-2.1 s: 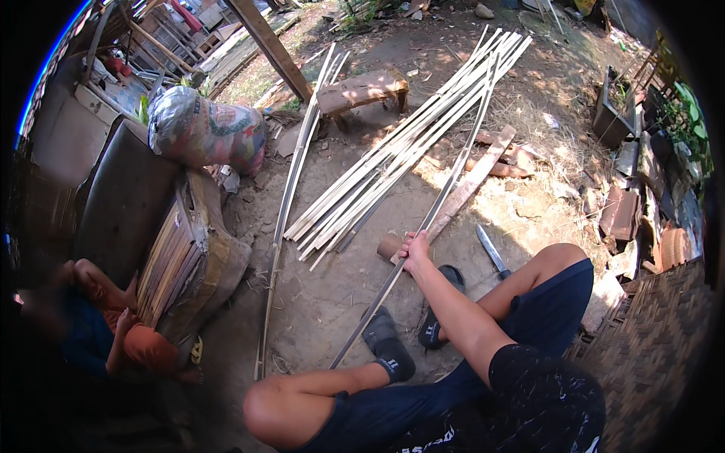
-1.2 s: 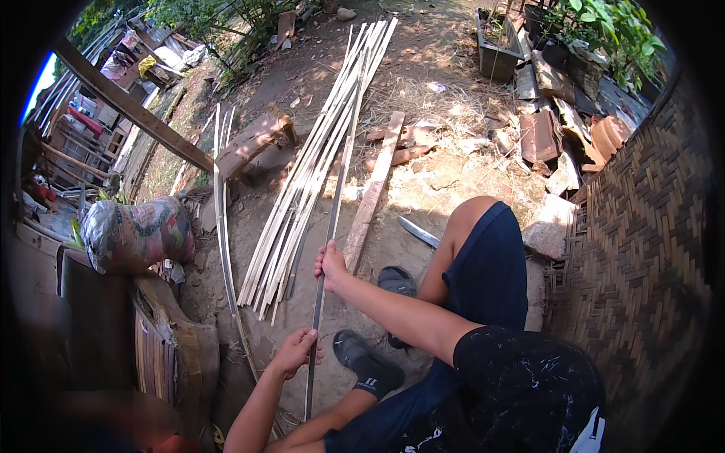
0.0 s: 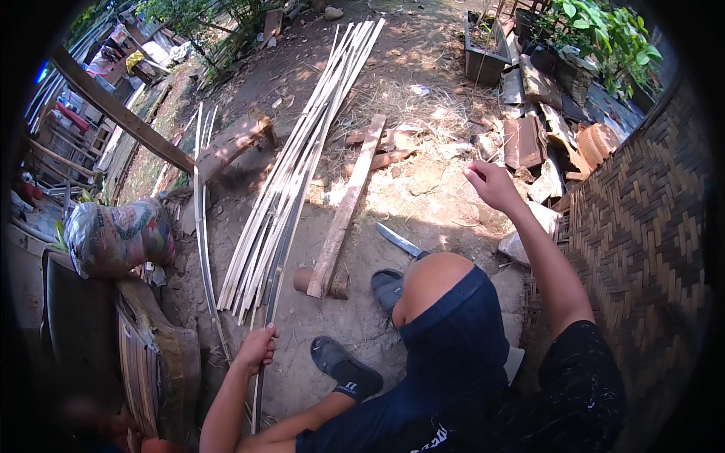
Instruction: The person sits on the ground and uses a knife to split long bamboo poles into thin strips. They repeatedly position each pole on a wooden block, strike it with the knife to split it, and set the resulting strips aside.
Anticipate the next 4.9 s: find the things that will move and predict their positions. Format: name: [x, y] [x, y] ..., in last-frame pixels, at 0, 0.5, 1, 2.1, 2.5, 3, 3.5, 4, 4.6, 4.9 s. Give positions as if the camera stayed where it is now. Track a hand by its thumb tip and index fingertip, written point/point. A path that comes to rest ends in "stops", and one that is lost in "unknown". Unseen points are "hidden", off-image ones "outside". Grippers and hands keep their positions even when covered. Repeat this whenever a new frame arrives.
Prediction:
bundle of dark and pale bamboo strips: [284, 243] [276, 232] [281, 237] [278, 253] [271, 254] [271, 270] [281, 269] [288, 274] [290, 271] [288, 267]
thin bamboo tie sliver: hidden hidden [433, 144] [409, 150] [399, 194] [218, 189] [304, 279] [267, 324] [274, 329] [279, 332]
left hand: [271, 324]/[275, 339] [252, 339]/[257, 352] [254, 342]/[260, 356] [261, 331]/[266, 345] [262, 320]/[269, 338] [267, 322]/[270, 332] [275, 320]/[281, 325] [284, 332]/[289, 338] [287, 335]/[291, 337] [281, 335]/[286, 338]
right hand: [467, 176]/[469, 175] [435, 150]/[437, 146] [432, 146]/[434, 146] [414, 156]/[419, 156] [411, 206]/[412, 216] [254, 209]/[264, 199] [310, 300]/[307, 300] [290, 332]/[293, 336] [278, 332]/[277, 327] [285, 333]/[281, 331]

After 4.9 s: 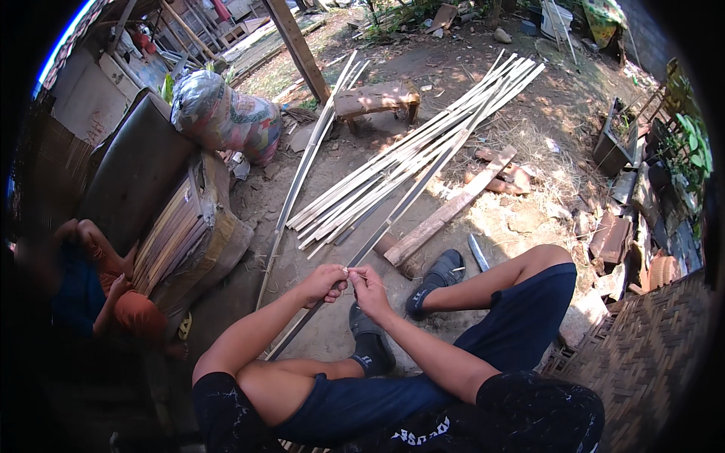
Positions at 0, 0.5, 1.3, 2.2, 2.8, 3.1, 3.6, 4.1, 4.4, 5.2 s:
thin bamboo tie sliver: [347, 270] [358, 271] [352, 266] [359, 268] [351, 264] [355, 263] [356, 271] [347, 278] [349, 280] [356, 285]
left hand: [346, 273]/[348, 278] [350, 266]/[349, 281] [354, 262]/[351, 280] [357, 262]/[356, 278] [349, 260]/[342, 252] [358, 270]/[347, 258] [358, 269]/[349, 263] [353, 269]/[353, 276] [369, 250]/[370, 254] [382, 262]/[372, 253]
right hand: [353, 273]/[350, 270] [379, 245]/[375, 248] [351, 270]/[353, 278] [365, 267]/[364, 273] [352, 272]/[355, 272] [365, 259]/[367, 261] [354, 273]/[348, 282] [352, 270]/[356, 275] [343, 282]/[346, 290] [371, 280]/[376, 277]

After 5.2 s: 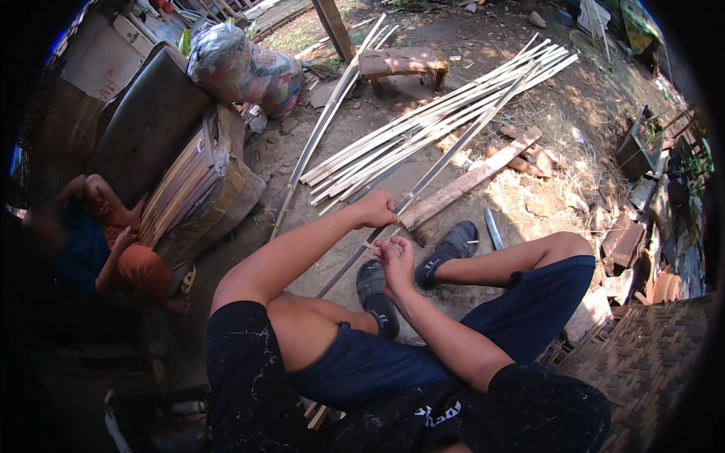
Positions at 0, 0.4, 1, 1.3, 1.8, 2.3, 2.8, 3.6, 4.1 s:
bundle of dark and pale bamboo strips: [413, 193] [415, 195] [415, 208] [414, 206] [416, 205] [419, 202] [415, 205] [420, 193] [427, 191]
thin bamboo tie sliver: [369, 245] [370, 249] [370, 263] [366, 265] [367, 267] [360, 269] [356, 277] [365, 272] [367, 272]
left hand: [398, 223]/[388, 213] [399, 227]/[387, 218] [404, 232]/[392, 225] [407, 227]/[401, 216] [405, 223]/[406, 217] [408, 218]/[406, 213] [408, 216]/[395, 219] [411, 206]/[400, 218] [414, 212]/[407, 215]
right hand: [385, 241]/[390, 239] [384, 244]/[385, 242] [382, 250]/[383, 252] [377, 253]/[380, 254] [376, 255]/[379, 254] [371, 259]/[372, 259] [367, 266]/[369, 266] [375, 261]/[379, 259] [377, 261]/[375, 260]

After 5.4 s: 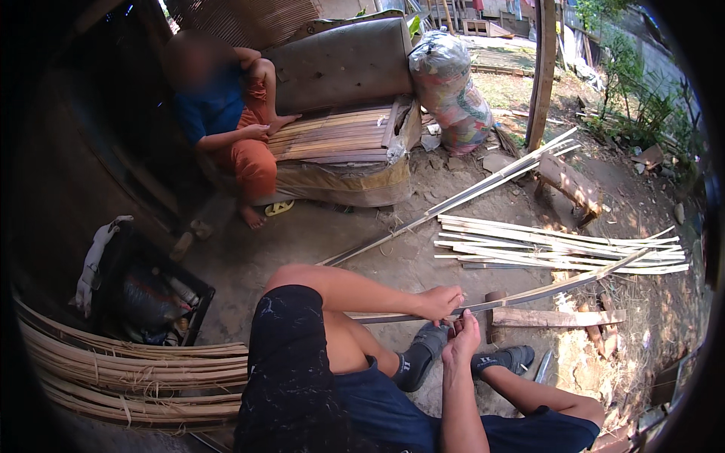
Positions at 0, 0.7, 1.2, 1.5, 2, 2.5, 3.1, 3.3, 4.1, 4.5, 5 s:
bundle of dark and pale bamboo strips: [498, 302] [486, 305] [491, 302] [490, 304] [476, 287] [455, 180] [442, 204] stops
large knife: [543, 367] [543, 367] [543, 367] [543, 367] [543, 367] [543, 367] [543, 367] [543, 367] [533, 385] [534, 387] [535, 379]
left hand: [464, 301]/[458, 305] [451, 301]/[448, 309] [458, 299]/[457, 304] [447, 292]/[446, 302] [455, 281]/[439, 291] [431, 198]/[424, 212] [392, 215]/[388, 189] [424, 276]/[427, 261] [488, 262]/[488, 250] [487, 276]/[488, 263] [480, 267]/[481, 253]
right hand: [470, 311]/[465, 314] [464, 307]/[459, 311] [471, 307]/[463, 311] [469, 306]/[462, 311] [490, 309]/[481, 312] [484, 315]/[478, 316] [482, 314]/[475, 317] [523, 314]/[517, 314] [514, 404]/[530, 402] [516, 406]/[531, 406] [516, 399]/[531, 398]

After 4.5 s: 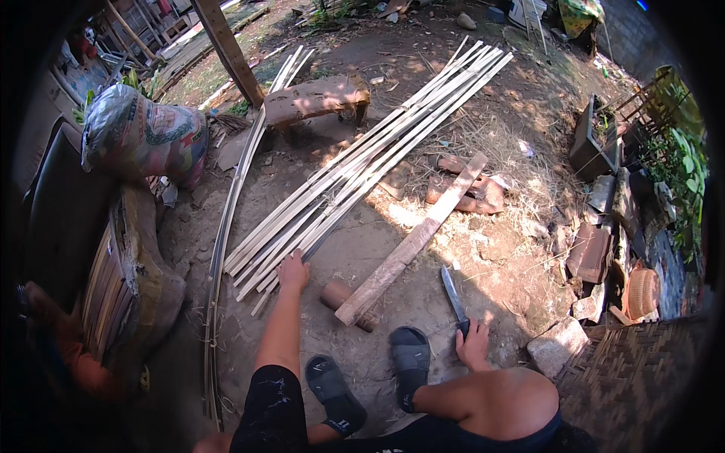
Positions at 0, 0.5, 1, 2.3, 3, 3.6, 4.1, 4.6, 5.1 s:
large knife: [457, 306] [451, 300] [455, 303] [416, 291] [419, 261] [419, 315] [401, 304] [392, 333] [383, 275]
long pale bamboo strip: hidden hidden [378, 160] [395, 239] [370, 214] [343, 217] [365, 150] [425, 231] [414, 227]
long pale bamboo strip: hidden hidden [364, 156] [396, 224] [365, 204] [342, 214] [362, 222] stops
left hand: [310, 267]/[299, 254] [297, 264]/[285, 251] [286, 224]/[268, 227] [322, 365]/[311, 363] [278, 329]/[266, 328] [259, 298]/[247, 286] [264, 239]/[264, 240] [415, 255]/[405, 250] [420, 238]/[413, 236]
right hand: [460, 332]/[473, 318] [453, 328]/[466, 313] [454, 331]/[468, 316] [442, 305]/[443, 287] [431, 289]/[436, 274] [413, 316]/[419, 303] [408, 337]/[413, 322] [407, 355]/[404, 352] [403, 327]/[404, 321]

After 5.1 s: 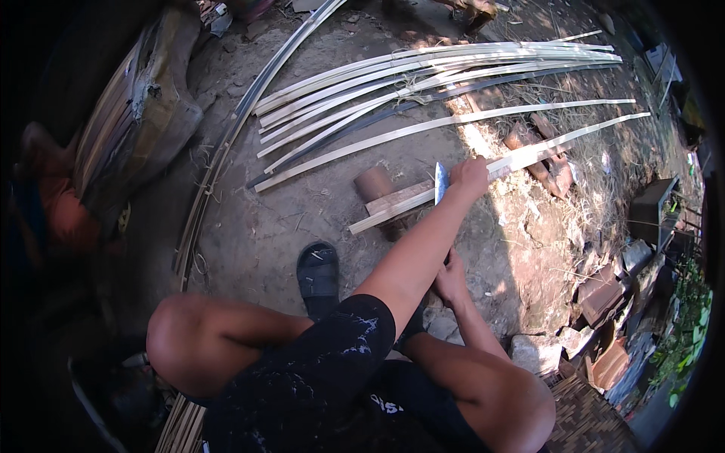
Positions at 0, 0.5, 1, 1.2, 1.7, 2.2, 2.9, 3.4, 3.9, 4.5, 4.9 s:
large knife: [441, 193] [392, 218] [439, 226] [458, 224] [474, 209] [389, 246] [501, 209] [519, 202] [380, 250] [528, 209] [492, 200]
long pale bamboo strip: [506, 165] [504, 171] [505, 168] [505, 168] [496, 182] [488, 186] [486, 187] [484, 179] [468, 193] [467, 191] [466, 186]
left hand: [486, 176]/[480, 170] [490, 178]/[484, 172] [454, 173]/[449, 170] [335, 141]/[330, 135] [317, 229]/[312, 239] [304, 230]/[295, 245] [312, 234]/[305, 240] [316, 237]/[311, 253] [316, 229]/[309, 243] [321, 234]/[312, 238] [320, 239]/[314, 251]
right hand: [428, 256]/[430, 250] [405, 275]/[403, 273] [430, 252]/[431, 253] [446, 260]/[460, 245] [465, 235]/[474, 226] [431, 258]/[438, 241] [496, 233]/[505, 226] [511, 228]/[518, 222] [436, 251]/[444, 238] [518, 228]/[524, 229] [487, 223]/[495, 219]

